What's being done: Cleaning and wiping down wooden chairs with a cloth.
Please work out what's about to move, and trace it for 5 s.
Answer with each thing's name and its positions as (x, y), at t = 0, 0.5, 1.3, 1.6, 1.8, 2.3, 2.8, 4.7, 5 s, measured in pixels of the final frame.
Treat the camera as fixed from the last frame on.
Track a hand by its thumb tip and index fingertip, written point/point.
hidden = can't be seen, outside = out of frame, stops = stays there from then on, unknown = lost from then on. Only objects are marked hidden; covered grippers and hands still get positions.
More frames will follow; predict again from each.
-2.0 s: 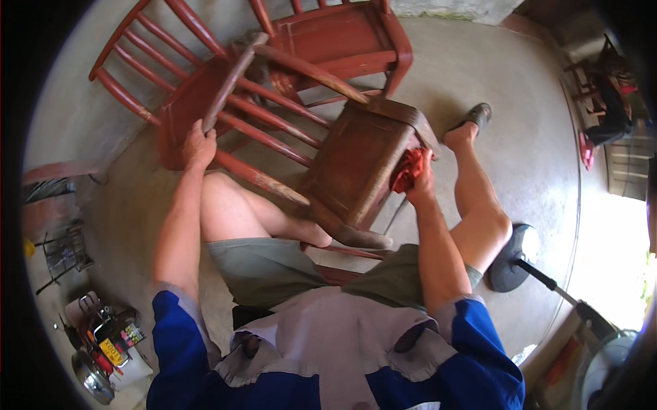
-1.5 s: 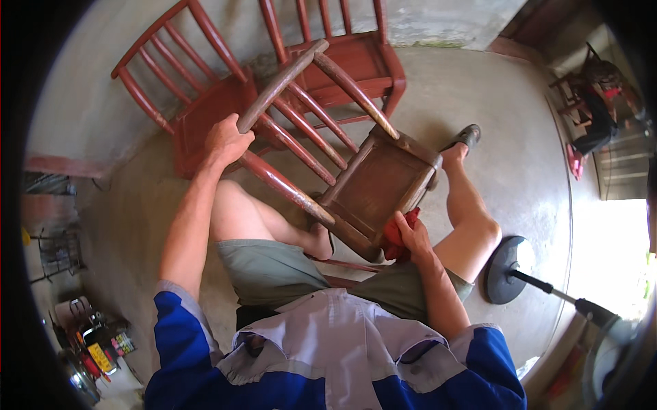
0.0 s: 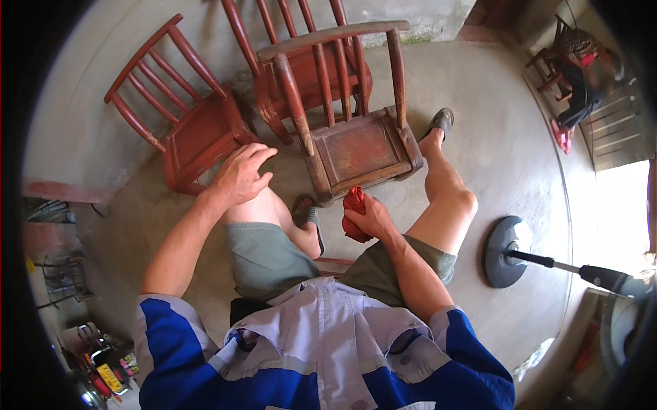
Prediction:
red cloth: (355, 214) (343, 212) (356, 178) (357, 188) (366, 190) (438, 298) (380, 409) (379, 404) (326, 277)
red wooden chair: (333, 266) (333, 266) (333, 266) (333, 266) (333, 266) (333, 266) (333, 349) (324, 362) (331, 363)
left hand: (268, 176)/(273, 152) (251, 180)/(250, 168) (269, 185)/(274, 175) (264, 192)/(267, 185) (270, 205)/(272, 198) (250, 181)/(253, 180) (288, 179)/(290, 176) (433, 205)/(435, 204) (399, 238)/(401, 238)
right hand: (346, 212)/(359, 201) (337, 223)/(347, 196) (367, 196)/(359, 168) (357, 195)/(362, 184) (360, 191)/(371, 188) (438, 291)/(443, 290) (375, 404)/(389, 401) (394, 380)/(397, 381) (334, 271)/(338, 290)

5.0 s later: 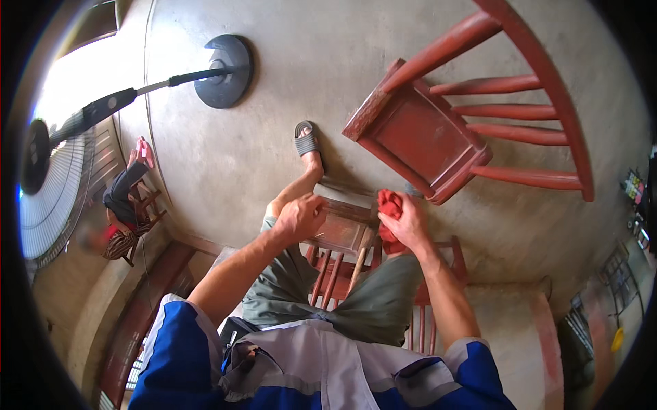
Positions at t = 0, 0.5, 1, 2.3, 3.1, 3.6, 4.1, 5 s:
red cloth: (390, 215) (413, 175) (420, 173) (467, 170) (435, 175) (393, 120) (451, 143) (447, 139)
red wooden chair: (452, 123) (452, 123) (448, 121) (463, 115) (436, 125) (424, 121) stops
left hand: (323, 213)/(322, 209) (344, 108)/(345, 99) (375, 70)/(375, 66) (382, 118)/(370, 105) (362, 118)/(351, 104) (358, 130)/(348, 115) stops
right hand: (382, 214)/(390, 194) (408, 176)/(418, 159) (416, 187)/(421, 163) (475, 158)/(487, 163) (447, 175)/(458, 159) (387, 121)/(395, 108) (449, 142)/(453, 132) (448, 134)/(454, 128)

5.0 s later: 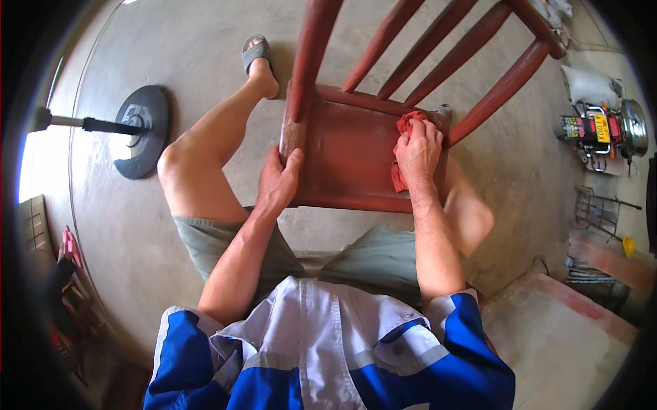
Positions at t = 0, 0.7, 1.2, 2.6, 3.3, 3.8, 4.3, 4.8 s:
red cloth: (407, 138) (319, 119) (316, 189) (321, 109) (328, 102) (362, 115) (313, 144) (308, 159)
right hand: (406, 133)/(411, 123) (321, 116)/(317, 107) (314, 191)/(308, 174) (327, 118)/(322, 100) (334, 110)/(333, 97) (365, 125)/(364, 112) (308, 141)/(319, 124) (321, 167)/(315, 146)

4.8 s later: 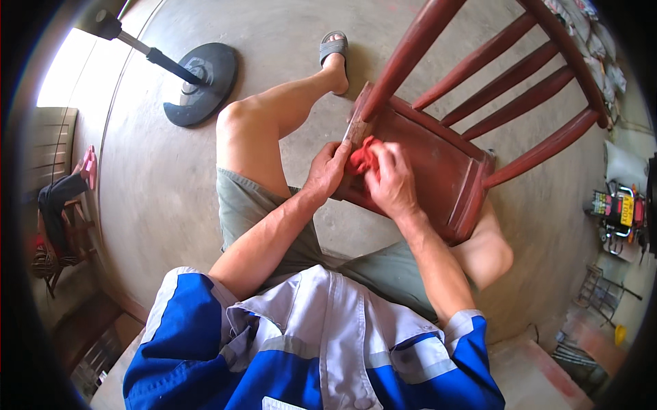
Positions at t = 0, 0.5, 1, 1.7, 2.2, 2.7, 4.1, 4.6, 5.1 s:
red cloth: (362, 158) (338, 139) (354, 151) (355, 174) outside (369, 106) (375, 112) (377, 97) (382, 143)
left hand: (347, 141)/(346, 147) (312, 137)/(336, 145) (319, 134)/(334, 142) (334, 140)/(345, 150) (347, 146)/(347, 153) (346, 148)/(347, 154) (339, 146)/(337, 155) stops
right hand: (371, 169)/(373, 147) (346, 155)/(344, 132) (368, 167)/(365, 149) (353, 189)/(356, 170) outside (349, 137)/(355, 128) (363, 124)/(381, 103) (373, 94)/(370, 74) (392, 151)/(379, 127)

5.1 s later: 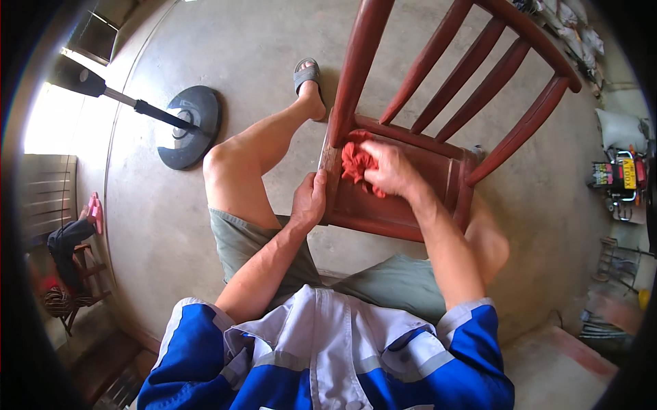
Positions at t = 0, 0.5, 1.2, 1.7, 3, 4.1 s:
red cloth: (358, 162) (417, 188) (447, 216) (460, 203) (432, 220) (448, 138)
left hand: (321, 171)/(323, 180) (319, 171)/(321, 176) (321, 170)/(323, 177) (350, 116)/(322, 89) (388, 69)/(370, 75) (374, 72)/(360, 72)
right hand: (370, 169)/(353, 148) (422, 208)/(420, 193) (443, 231)/(450, 222) (463, 198)/(475, 188) (449, 228)/(439, 224) (454, 152)/(456, 148)

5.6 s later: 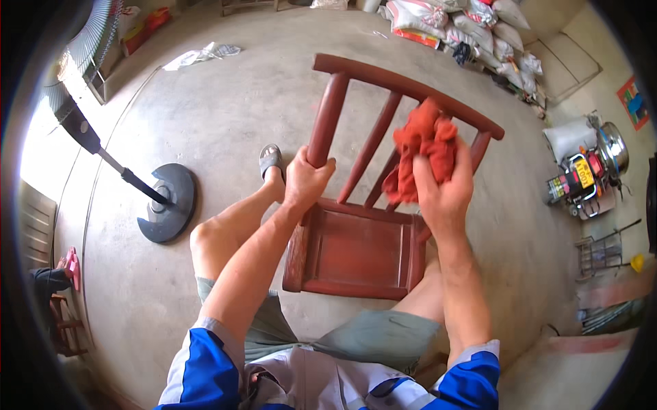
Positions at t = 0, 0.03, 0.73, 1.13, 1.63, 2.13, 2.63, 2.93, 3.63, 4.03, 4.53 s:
red cloth: (423, 149) (423, 128) (319, 43) (477, 122) (410, 66) (341, 49) (448, 120) (476, 126) (443, 136) (441, 132) (393, 206)
right hand: (419, 162)/(434, 136) (420, 138)/(439, 111) (311, 61)/(325, 53) (486, 102)/(490, 106) (399, 73)/(411, 66) (333, 80)/(342, 53) (457, 106)/(472, 101) (491, 107)/(500, 113) (438, 127)/(457, 126) (439, 107)/(443, 105) (376, 201)/(388, 199)

